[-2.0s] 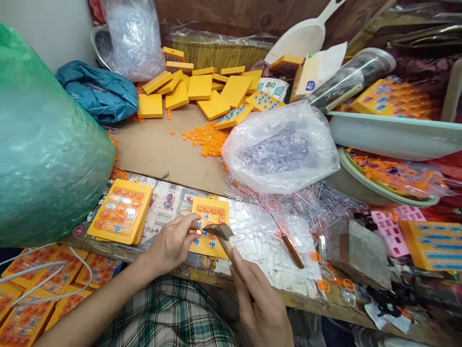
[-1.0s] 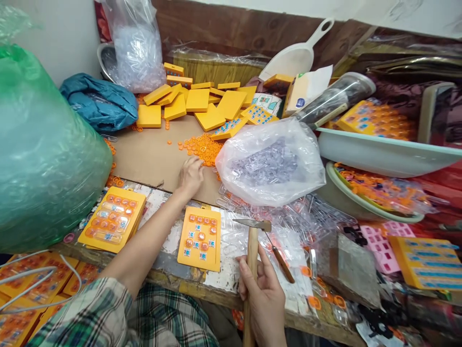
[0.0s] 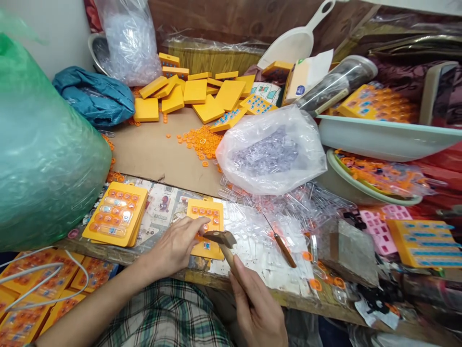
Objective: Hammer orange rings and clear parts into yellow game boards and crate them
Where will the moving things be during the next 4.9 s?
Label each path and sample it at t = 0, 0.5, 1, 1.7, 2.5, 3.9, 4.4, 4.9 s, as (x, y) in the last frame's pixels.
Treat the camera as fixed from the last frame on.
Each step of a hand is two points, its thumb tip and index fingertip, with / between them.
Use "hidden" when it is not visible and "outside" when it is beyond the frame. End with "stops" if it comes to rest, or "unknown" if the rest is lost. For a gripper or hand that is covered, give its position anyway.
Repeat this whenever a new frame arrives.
wooden-handled hammer: (232, 263) (228, 259) (225, 259) (259, 255) (221, 270) (238, 212) (237, 199) (241, 209)
small orange ring: hidden hidden hidden (210, 168) (190, 243) stops
left hand: (194, 240)/(209, 221) (198, 236)/(203, 211) (198, 236)/(199, 210) (208, 170)/(215, 170) (189, 246)/(193, 225) unknown
right hand: (236, 280)/(233, 255) (236, 279)/(231, 253) (235, 277)/(227, 251) (250, 252)/(262, 236) (230, 290)/(223, 265) (235, 210)/(234, 196) (237, 198)/(240, 188) (243, 212)/(243, 197)

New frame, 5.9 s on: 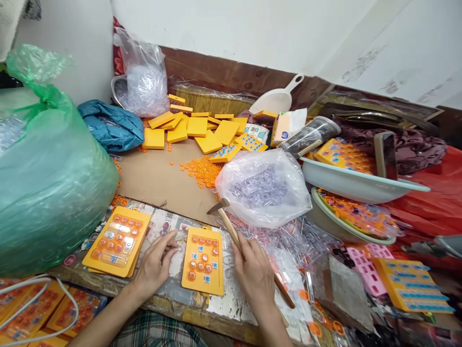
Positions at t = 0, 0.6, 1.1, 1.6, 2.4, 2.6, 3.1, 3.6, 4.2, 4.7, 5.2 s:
wooden-handled hammer: (234, 236) (231, 286) hidden hidden (217, 292) (218, 290) (252, 301) (280, 290) (316, 277) stops
clear plastic cover strip: hidden hidden hidden hidden hidden hidden hidden hidden hidden (256, 183) (249, 216)
left hand: (173, 248)/(179, 230) (175, 255)/(186, 241) (170, 254)/(180, 247) (169, 259)/(178, 243) (186, 254)/(198, 228) (186, 254)/(197, 226) (188, 255)/(196, 227) (198, 297)/(188, 235) (197, 249)/(184, 224) (197, 246)/(190, 228) (194, 253)/(189, 233)
right hand: (235, 244)/(237, 232) (230, 306)/(233, 287) unknown

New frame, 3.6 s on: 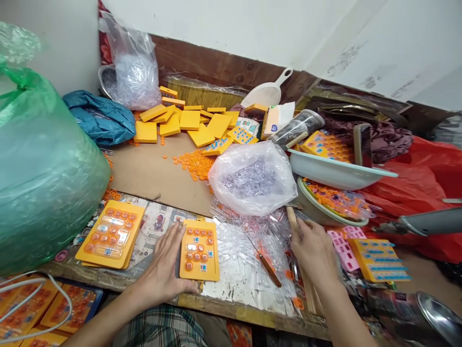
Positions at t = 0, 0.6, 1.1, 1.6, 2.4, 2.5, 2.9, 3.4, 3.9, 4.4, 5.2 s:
wooden-handled hammer: (268, 270) (299, 257) stops
yellow game board with orange rings: (200, 251) (195, 246) (192, 245) (193, 250) (188, 252) (186, 251) (187, 255) (183, 260) (183, 260) (184, 260) (189, 262)
clear plastic cover strip: hidden hidden (247, 174) (240, 205) (191, 255) (189, 256) (189, 267) (186, 267) (186, 265) (186, 265) (188, 258)
left hand: (194, 283)/(183, 226) (191, 238)/(179, 216) (191, 235)/(184, 219) (189, 242)/(184, 224) (190, 250)/(176, 228) (189, 252)/(175, 230) (197, 267)/(178, 233) (196, 262)/(191, 250) (196, 264)/(192, 252) (197, 264)/(191, 251) (179, 232)/(190, 230)

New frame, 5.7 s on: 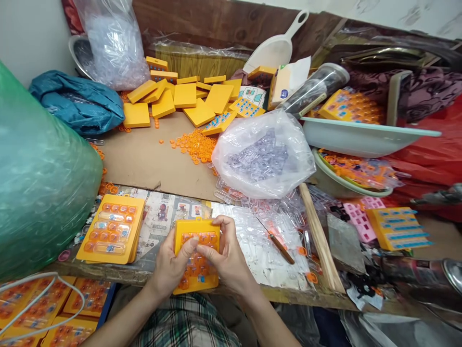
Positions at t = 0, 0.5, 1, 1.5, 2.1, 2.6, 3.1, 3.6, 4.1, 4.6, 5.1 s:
yellow game board with orange rings: (197, 254) (193, 245) (193, 235) (194, 234) (194, 233) (115, 224) (117, 232) outside (61, 314) (81, 299) outside
stack of yellow game boards: (112, 228) (112, 228) (112, 228) (112, 228) (112, 228) (114, 235) (117, 242) outside (71, 318) (82, 306) outside
clear plastic cover strip: (197, 251) (192, 238) (192, 229) (193, 227) (193, 233) hidden hidden hidden hidden hidden hidden
clear plastic cover strip: hidden (225, 195) (259, 205) (208, 257) (196, 253) hidden hidden hidden hidden hidden hidden
left hand: (194, 235)/(193, 230) (187, 229)/(189, 220) (187, 235)/(191, 223) (194, 242)/(187, 217) (205, 255)/(188, 232) (109, 224)/(100, 203) (106, 234)/(109, 214) unknown
right hand: (198, 243)/(212, 225) (218, 196)/(215, 195) (258, 206)/(263, 198) (215, 257)/(217, 248) (209, 253)/(225, 258) (115, 255)/(142, 205) (113, 231)/(142, 199) outside outside outside outside

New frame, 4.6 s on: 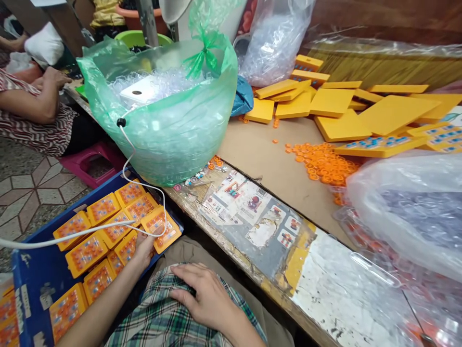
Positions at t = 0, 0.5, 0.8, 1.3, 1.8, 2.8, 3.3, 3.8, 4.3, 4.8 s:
yellow game board with orange rings: (160, 229) (73, 283) (111, 270) (105, 269) (79, 302) (89, 250) hidden hidden hidden hidden
stack of yellow game boards: (159, 234) (85, 290) (104, 276) (102, 279) (80, 309) (89, 255) hidden hidden hidden hidden
yellow game board with blue stickers: (379, 146) (379, 146) (379, 146) (379, 146) (379, 146) (379, 146) (379, 146) (379, 146) (391, 162) (415, 233)
plain yellow board: (341, 126) (341, 126) (341, 126) (341, 126) (341, 126) (341, 126) (341, 126) (341, 126) (359, 132) (285, 151)
left hand: (164, 227)/(159, 223) (77, 280)/(82, 270) (114, 270)/(114, 264) (107, 269)/(104, 260) (79, 300)/(80, 287) (89, 261)/(77, 246) (281, 261)/(303, 250) (378, 149)/(372, 132) (394, 139)/(358, 118) (294, 158)/(285, 131)
right hand: (172, 294)/(168, 270) (164, 291)/(160, 270) (164, 291)/(160, 272) (164, 289)/(160, 270) (163, 287)/(160, 268) (165, 284)/(162, 267) (281, 290)/(284, 275) unknown

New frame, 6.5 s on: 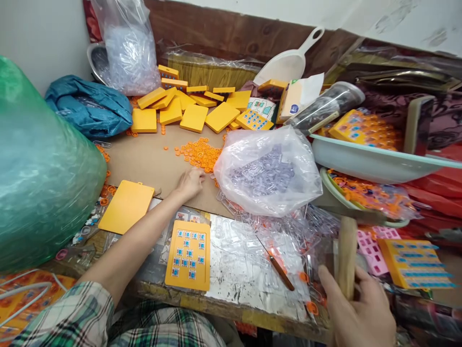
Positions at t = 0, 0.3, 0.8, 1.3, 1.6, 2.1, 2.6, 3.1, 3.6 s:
wooden-handled hammer: (346, 262) (254, 275) (239, 274) (233, 272) (232, 271) (237, 278) (252, 275) (252, 274) (251, 291)
small orange ring: (204, 177) (204, 204) (203, 234) stops
left hand: (201, 178)/(206, 179) (201, 206)/(209, 195) (200, 235)/(206, 215) (200, 237)/(204, 214) (198, 236)/(204, 214) (195, 212)/(202, 199) (207, 172)/(209, 172) (200, 175)/(202, 174) (190, 225)/(200, 212)
right hand: (319, 262)/(329, 256) (252, 298)/(257, 273) (241, 304)/(239, 275) (238, 300)/(235, 270) (236, 302)/(233, 270) (231, 295)/(236, 269) (238, 284)/(255, 267) (237, 283)/(252, 265) (235, 300)/(239, 283)

